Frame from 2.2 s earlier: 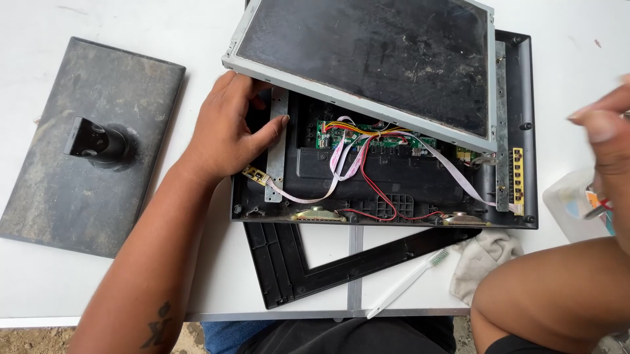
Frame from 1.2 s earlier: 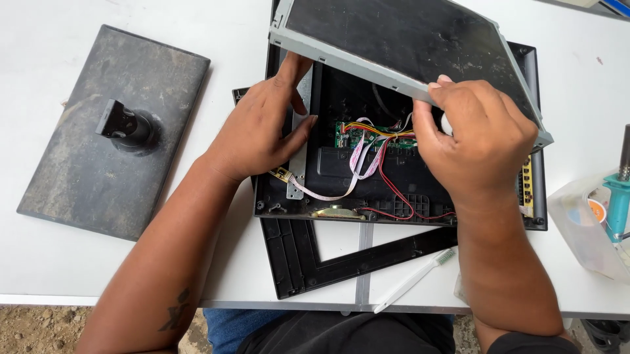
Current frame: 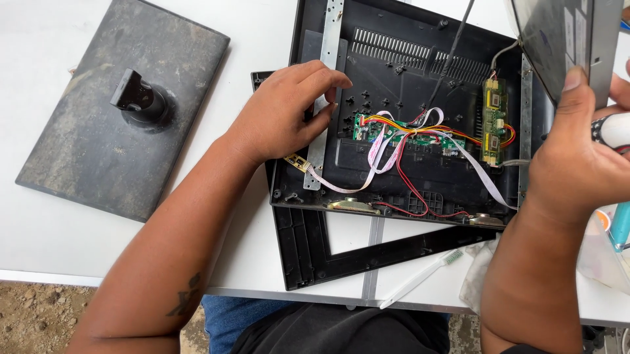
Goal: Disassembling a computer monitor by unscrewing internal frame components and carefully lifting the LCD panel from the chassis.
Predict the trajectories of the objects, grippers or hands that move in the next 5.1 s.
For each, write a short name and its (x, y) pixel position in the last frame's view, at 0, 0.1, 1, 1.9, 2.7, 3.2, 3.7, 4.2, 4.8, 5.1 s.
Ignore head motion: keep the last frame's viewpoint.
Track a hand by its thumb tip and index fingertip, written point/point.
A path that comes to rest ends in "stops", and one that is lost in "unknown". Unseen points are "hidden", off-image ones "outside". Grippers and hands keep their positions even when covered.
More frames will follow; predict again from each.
LCD panel with metal frame: (561, 39) (564, 40) (579, 59) (571, 55) (470, 66) (571, 65) (544, 65) (502, 63) (452, 82) (433, 95)
red and white screwdriver: (612, 131) (609, 142) (573, 171) (602, 180) (526, 179) (575, 176) (569, 181) (559, 189) stops
left hand: (325, 105)/(345, 87) (325, 106)/(345, 88) (324, 108)/(343, 90) (332, 103)/(344, 89) (317, 81)/(319, 59) (317, 89)/(329, 67) (312, 96)/(333, 80) (305, 71)/(322, 67) (343, 51)/(309, 45) (341, 68)/(309, 76)
right hand: (586, 73)/(615, 83) (588, 85)/(619, 95) (620, 128)/(601, 149) (588, 132)/(617, 143) (529, 144)/(533, 142) (604, 161)/(585, 174) unknown

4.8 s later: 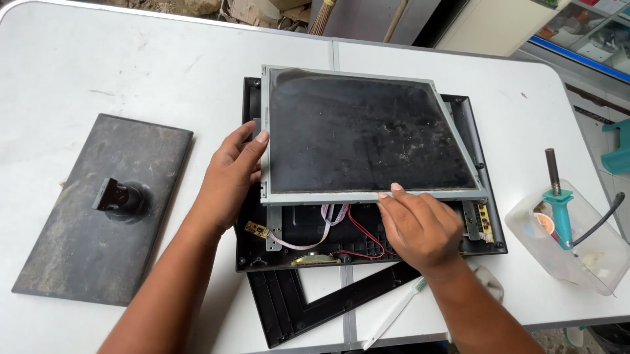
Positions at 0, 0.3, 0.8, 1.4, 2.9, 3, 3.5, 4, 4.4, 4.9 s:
LCD panel with metal frame: (362, 136) (359, 144) (352, 145) (363, 157) (357, 173) (356, 173) (354, 170) (360, 170) (363, 170) (352, 169)
red and white screwdriver: (480, 201) (482, 200) (486, 198) (481, 208) (464, 179) (464, 181) (467, 171) (490, 168) (561, 239) (496, 256)
left hand: (267, 132)/(252, 125) (280, 138)/(261, 145) (269, 142)/(256, 150) (272, 145)/(264, 156) (266, 155)/(250, 184) (265, 156)/(249, 184) (262, 155)/(245, 183) (263, 152)/(245, 181) (266, 219)/(250, 201) (263, 257)/(252, 227)
right hand: (380, 193)/(382, 199) (376, 208)/(377, 208) (448, 140)/(450, 149) (450, 157)/(455, 163) (441, 169)/(454, 166) (440, 170)/(453, 167) (444, 163)/(453, 161) (464, 159)/(471, 156) (516, 221)/(514, 215) (462, 249)/(466, 229)

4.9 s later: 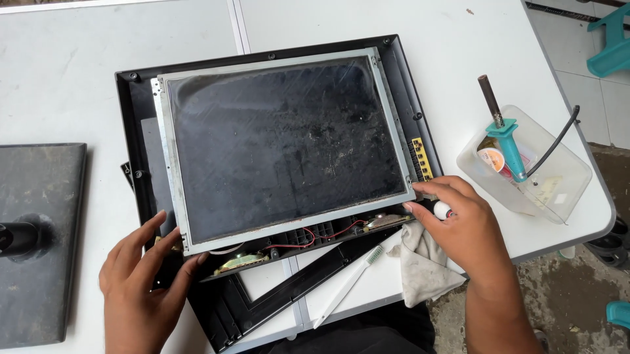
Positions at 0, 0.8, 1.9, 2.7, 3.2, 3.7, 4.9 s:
LCD panel with metal frame: (283, 147) (283, 149) (296, 145) (297, 142) (292, 144) stops
red and white screwdriver: (444, 210) (444, 198) (459, 228) (457, 234) (487, 209) (452, 215) (452, 207)
left hand: (200, 260)/(179, 233) (200, 254)/(179, 246) (204, 238)/(188, 237) (205, 233)/(196, 233) (206, 240)/(194, 230) (205, 243)/(192, 228) (186, 232)/(178, 235)
right hand: (411, 209)/(413, 187) (406, 207)/(411, 185) (420, 195)/(422, 187) (418, 201)/(421, 184) (443, 202)/(446, 189) (419, 207)/(423, 199) (418, 208)/(418, 204)

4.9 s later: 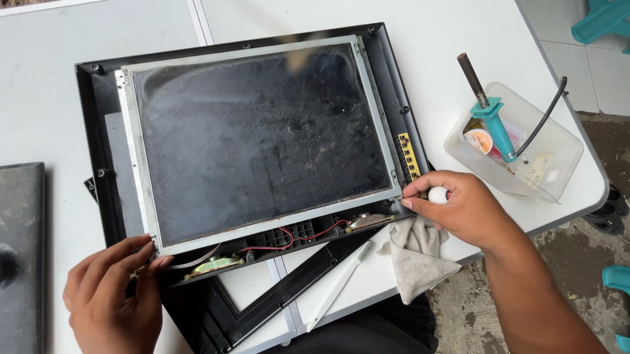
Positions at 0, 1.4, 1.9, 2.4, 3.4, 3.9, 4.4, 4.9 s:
red and white screwdriver: (439, 197) (436, 211) (423, 210) (429, 209) (423, 203) (438, 196) (443, 193) (447, 189)
left hand: (160, 248)/(151, 252) (166, 251)/(155, 246) (164, 260)/(155, 245) (167, 256)/(156, 255) (160, 275)/(142, 256) (169, 277)/(154, 263) stops
right hand: (404, 200)/(405, 196) (402, 210)/(407, 209) (392, 208)/(396, 171) (395, 206)/(401, 193) (396, 200)/(404, 195) (407, 197)/(413, 192) (409, 193)/(418, 188) (411, 189)/(421, 186)

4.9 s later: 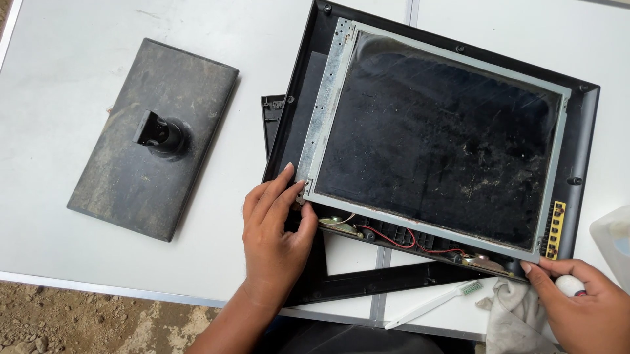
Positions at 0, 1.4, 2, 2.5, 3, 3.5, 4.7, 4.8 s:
red and white screwdriver: (572, 288) (575, 288) (589, 321) (579, 309) (571, 300) (567, 298) (575, 221) (575, 224)
black monitor chassis with electronics: (431, 141) (431, 141) (431, 141) (435, 144) (430, 146) (430, 158) (430, 142) (430, 142)
left hand: (303, 201)/(303, 184) (299, 199)/(301, 201) (289, 199)/(274, 177) (267, 174)/(266, 169) (311, 66)/(317, 52) (325, 48)/(345, 39) (356, 84)/(343, 57) (351, 81)/(345, 56)
right hand: (530, 265)/(539, 268) (530, 263)/(538, 264) (574, 262)/(578, 259) (562, 264)/(566, 267) (561, 267)/(571, 269) (562, 266)/(568, 270) (543, 159)/(551, 165) (544, 162)/(551, 165)

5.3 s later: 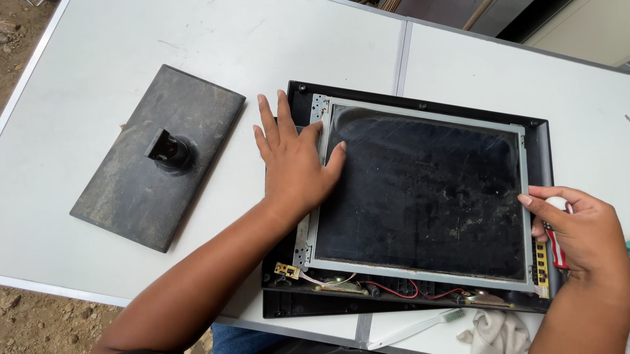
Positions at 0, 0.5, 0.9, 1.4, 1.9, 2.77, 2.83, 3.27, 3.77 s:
red and white screwdriver: (556, 246) (555, 247) (553, 246) (555, 248) (555, 243) (562, 210) (562, 211) outside outside
left hand: (339, 145)/(323, 130) (322, 146)/(325, 125) (320, 146)/(326, 128) (325, 148)/(325, 129) (331, 151)/(324, 129) (318, 139)/(326, 128) (312, 135)/(322, 121) (287, 105)/(296, 98) (289, 107)/(288, 105)
right hand: (523, 196)/(527, 193) (522, 198)/(528, 191) (520, 196)/(527, 190) (521, 195)/(528, 191) (521, 194)/(527, 189) (525, 192)/(537, 186) (527, 192)/(538, 184) outside (612, 244)/(601, 241)

